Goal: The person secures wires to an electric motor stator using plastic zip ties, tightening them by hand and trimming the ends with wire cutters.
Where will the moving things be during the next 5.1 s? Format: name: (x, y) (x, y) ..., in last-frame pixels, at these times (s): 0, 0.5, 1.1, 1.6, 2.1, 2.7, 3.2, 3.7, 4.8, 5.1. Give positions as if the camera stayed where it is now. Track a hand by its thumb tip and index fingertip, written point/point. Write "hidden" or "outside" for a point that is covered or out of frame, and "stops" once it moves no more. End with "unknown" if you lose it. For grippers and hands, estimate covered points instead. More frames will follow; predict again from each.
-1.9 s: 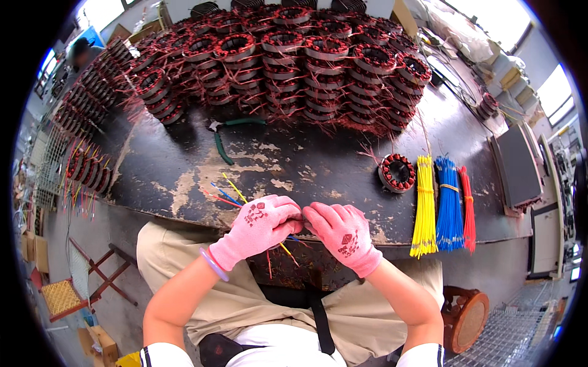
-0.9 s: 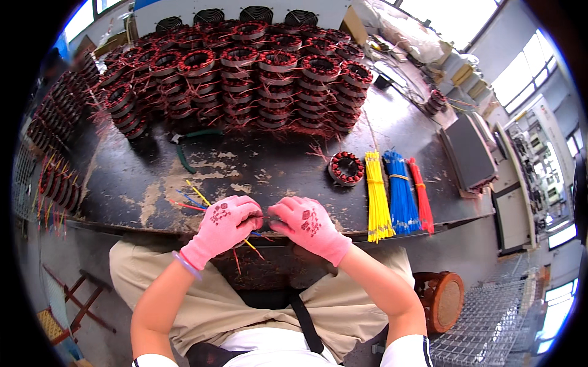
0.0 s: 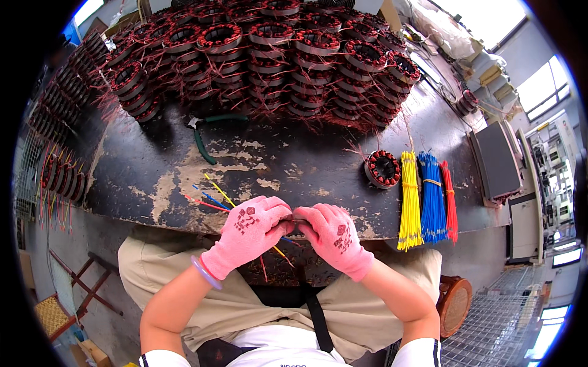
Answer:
motor stator with red windings and colored leads: (274, 233) (255, 232) (240, 219) (237, 216) (240, 208) stops
green-handled wire cutters: (203, 129) (203, 129) (203, 129) (218, 125) (326, 224) (306, 228) (315, 230) (304, 229) (303, 227) (306, 221)
left hand: (286, 228)/(287, 220) (255, 254)/(271, 208) (250, 245)/(243, 195) (248, 243)/(240, 193) (240, 239)/(242, 185) (236, 238)/(245, 182) (239, 233)/(236, 178) (237, 233)/(242, 181) unknown
right hand: (301, 228)/(295, 213) (308, 226)/(289, 214) (219, 163)/(232, 125) (217, 143)/(240, 123) (324, 238)/(309, 229) (303, 233)/(292, 240) (313, 233)/(298, 239) (302, 234)/(292, 243) (301, 227)/(291, 241) (302, 223)/(291, 232)

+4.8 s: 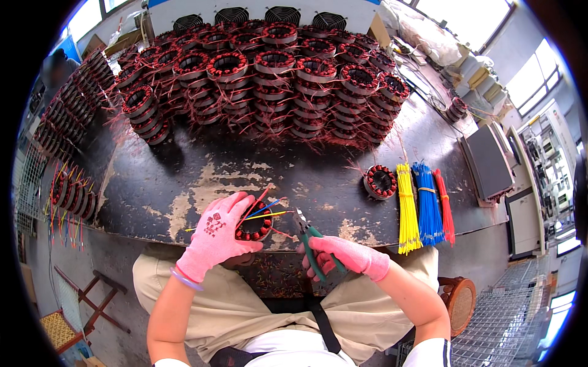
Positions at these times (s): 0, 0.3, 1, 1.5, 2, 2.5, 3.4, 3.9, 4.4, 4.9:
motor stator with red windings and colored leads: (252, 222) (252, 222) (247, 218) (245, 217) (180, 203) (175, 206) (57, 178) (59, 182) (61, 183) (62, 178)
green-handled wire cutters: (311, 239) (314, 233) (303, 236) (316, 226) (223, 149) (221, 154) stops
right hand: (309, 239)/(300, 252) (310, 235)/(300, 244) (302, 235)/(290, 250) (309, 229)/(308, 235) (224, 164)/(239, 140) (303, 182)/(299, 161) (297, 222)/(293, 203) stops

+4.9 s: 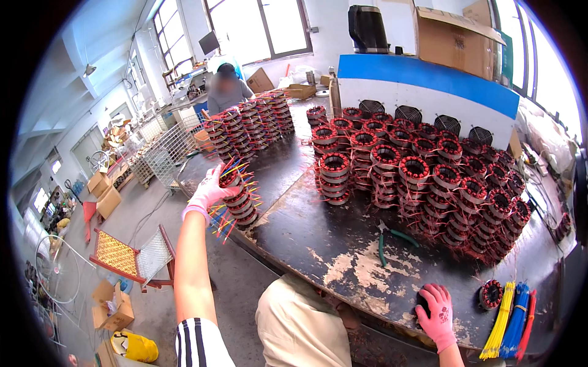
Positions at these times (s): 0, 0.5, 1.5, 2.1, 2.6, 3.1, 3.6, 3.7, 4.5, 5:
motor stator with red windings and colored leads: (231, 179) (227, 180) (230, 179) (226, 178) (226, 180) (229, 182) (228, 179) (228, 179) (282, 197) (282, 197)
motor stator with red windings: (491, 295) (491, 295) (491, 295) (487, 293) (489, 294) (490, 294) (489, 294) (489, 294) (483, 294) (417, 309)
left hand: (239, 193)/(221, 162) (235, 198)/(219, 163) (238, 187)/(220, 159) (233, 186)/(213, 165) (232, 187)/(219, 165) (230, 181)/(220, 166) (234, 181)/(218, 165) (236, 183)/(219, 165) (268, 191)/(257, 169) (407, 326)/(420, 308)

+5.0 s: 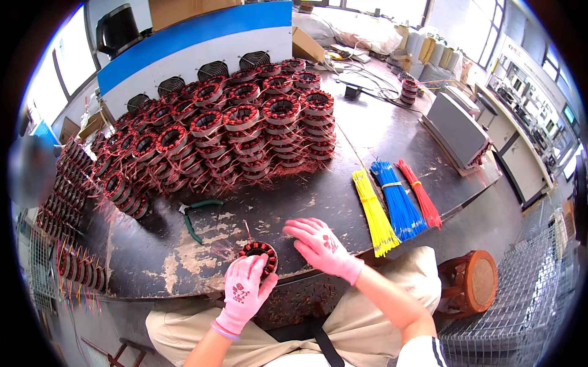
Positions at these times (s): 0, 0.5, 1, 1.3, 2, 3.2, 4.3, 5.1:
motor stator with red windings: (258, 260) (266, 258) (266, 259) (262, 267) (262, 267) (266, 268) (268, 272) (273, 268)
yellow tie wire: hidden hidden (381, 250) (282, 254) (240, 263) (249, 261) (239, 267) (251, 264)
left hand: (270, 277)/(263, 256) (262, 285)/(268, 268) (275, 284)/(278, 268) (288, 300)/(279, 284) (260, 260)/(267, 247) (275, 257)/(275, 247) (278, 261)/(281, 252) (285, 263)/(285, 257)
right hand: (292, 249)/(284, 232) (347, 232)/(353, 229) (390, 252)/(386, 270) (321, 315)/(334, 322) (293, 274)/(298, 269) (296, 247)/(291, 246) (297, 254)/(293, 249) (300, 261)/(295, 240)

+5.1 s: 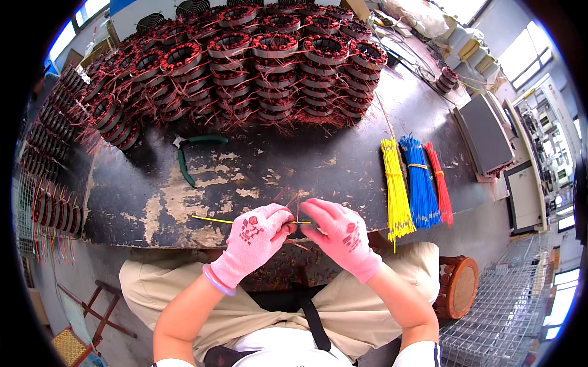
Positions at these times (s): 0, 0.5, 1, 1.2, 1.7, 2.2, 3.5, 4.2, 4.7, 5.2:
yellow tie wire: (246, 223) (236, 224) (243, 224) (243, 224) (245, 224) (236, 224) (234, 222) (227, 221) stops
right hand: (304, 228)/(304, 204) (304, 226)/(300, 230) (305, 230)/(305, 219) (303, 215)/(303, 211) (316, 223)/(313, 205) (304, 228)/(306, 217) (301, 232)/(300, 237) (335, 227)/(348, 230) (296, 232)/(294, 225) (295, 227)/(296, 228)

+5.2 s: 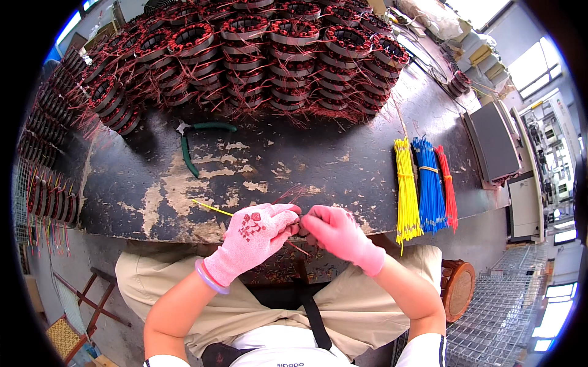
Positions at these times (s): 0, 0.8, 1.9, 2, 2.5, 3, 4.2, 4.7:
yellow tie wire: (233, 216) (239, 222) (257, 220) stops
blue tie wire: hidden hidden (436, 228) (446, 231) (346, 211) (277, 192) (235, 218) (237, 219)
left hand: (287, 229)/(293, 220) (274, 224)/(278, 211) (262, 199)/(267, 186) (260, 202)/(265, 176) (333, 208)/(354, 199) (273, 186)/(298, 179) (268, 208)/(276, 193) (272, 209)/(275, 192)
right hand: (303, 224)/(303, 225) (310, 236)/(294, 221) (438, 231)/(430, 240) (445, 241)/(436, 251) (345, 240)/(347, 247) (325, 224)/(336, 209) (290, 230)/(288, 221) (284, 210)/(282, 206)

